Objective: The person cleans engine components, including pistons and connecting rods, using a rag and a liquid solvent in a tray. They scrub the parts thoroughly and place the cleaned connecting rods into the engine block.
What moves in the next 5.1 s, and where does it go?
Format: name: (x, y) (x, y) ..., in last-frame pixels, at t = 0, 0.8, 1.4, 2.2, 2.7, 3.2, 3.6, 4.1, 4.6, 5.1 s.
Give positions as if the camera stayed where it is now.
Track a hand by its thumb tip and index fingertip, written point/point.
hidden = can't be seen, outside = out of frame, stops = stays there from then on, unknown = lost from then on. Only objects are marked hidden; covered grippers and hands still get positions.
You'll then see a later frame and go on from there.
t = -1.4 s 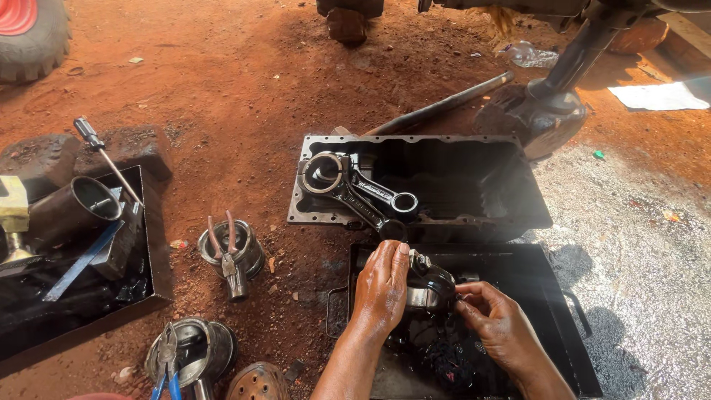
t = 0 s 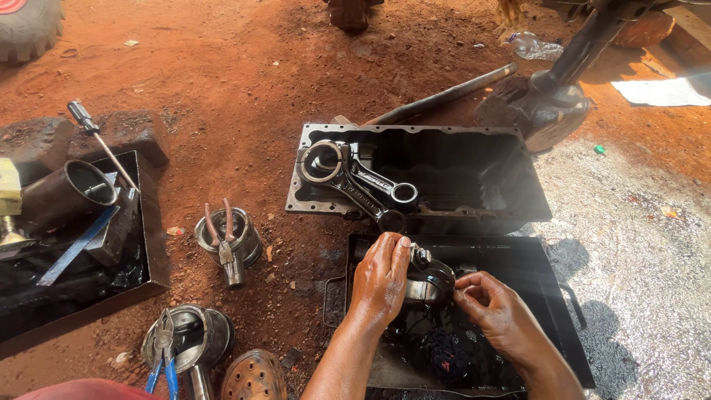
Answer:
dark steel rod bolt: (457, 291) (464, 285) (455, 292) (453, 292) (453, 289) (455, 297) (465, 290) (485, 306) hidden hidden
right hand: (453, 293)/(456, 292) (469, 294)/(470, 285) (445, 302)/(450, 291) (450, 301)/(451, 292) (449, 297)/(455, 287) (463, 306)/(462, 293) (485, 296)/(482, 286) (487, 302)/(491, 301) (412, 265)/(418, 250) (413, 260)/(418, 245)

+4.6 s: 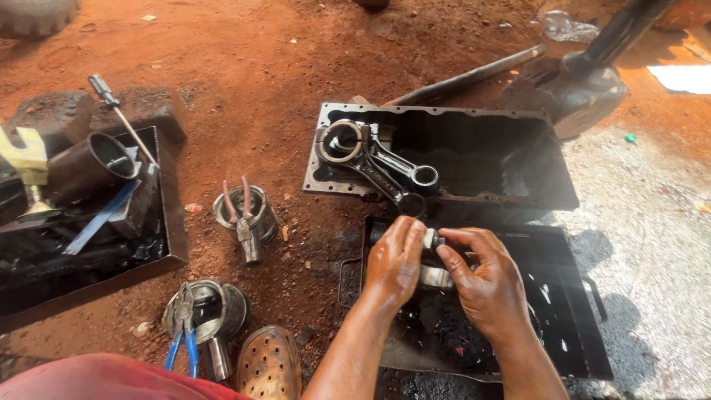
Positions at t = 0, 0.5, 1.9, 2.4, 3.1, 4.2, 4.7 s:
oily connecting rod with bearing cap: (437, 261) (435, 260) (433, 259) (434, 259) (438, 259) (432, 275) (438, 273)
dark steel rod bolt: (439, 240) (437, 239) (437, 240) (439, 239) (464, 229) hidden hidden
left hand: (417, 223)/(421, 232) (415, 222)/(421, 235) (416, 223)/(421, 236) (415, 221)/(420, 233) (416, 221)/(421, 234) (401, 235)/(422, 254) (407, 234)/(428, 252)
right hand: (437, 249)/(443, 234) (438, 243)/(443, 229) (437, 244)/(446, 245) (439, 253)/(438, 232) (487, 232)/(480, 228) (467, 238)/(452, 273) (475, 241)/(462, 269)

